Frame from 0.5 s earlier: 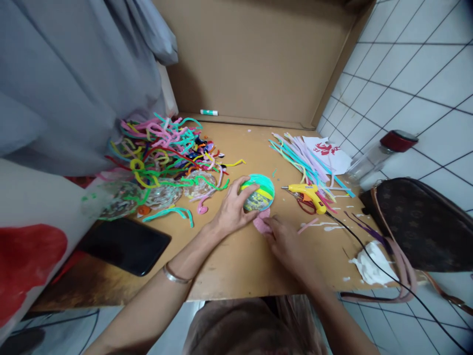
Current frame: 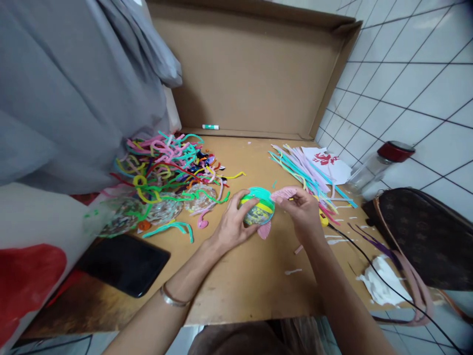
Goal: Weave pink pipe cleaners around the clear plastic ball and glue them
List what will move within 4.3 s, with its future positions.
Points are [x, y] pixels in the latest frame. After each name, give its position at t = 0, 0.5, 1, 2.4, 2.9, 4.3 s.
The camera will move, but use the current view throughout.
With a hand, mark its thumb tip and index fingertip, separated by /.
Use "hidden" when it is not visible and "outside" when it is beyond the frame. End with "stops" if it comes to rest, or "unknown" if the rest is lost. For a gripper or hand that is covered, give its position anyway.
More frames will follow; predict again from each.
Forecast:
pink pipe cleaner petal: [283, 194] [276, 195] [274, 196] [273, 195] stops
right hand: [276, 198]/[279, 196] [270, 199]/[273, 196] [273, 198]/[269, 198] [272, 198]/[272, 203] [273, 198]/[272, 200] [268, 196]/[264, 197]

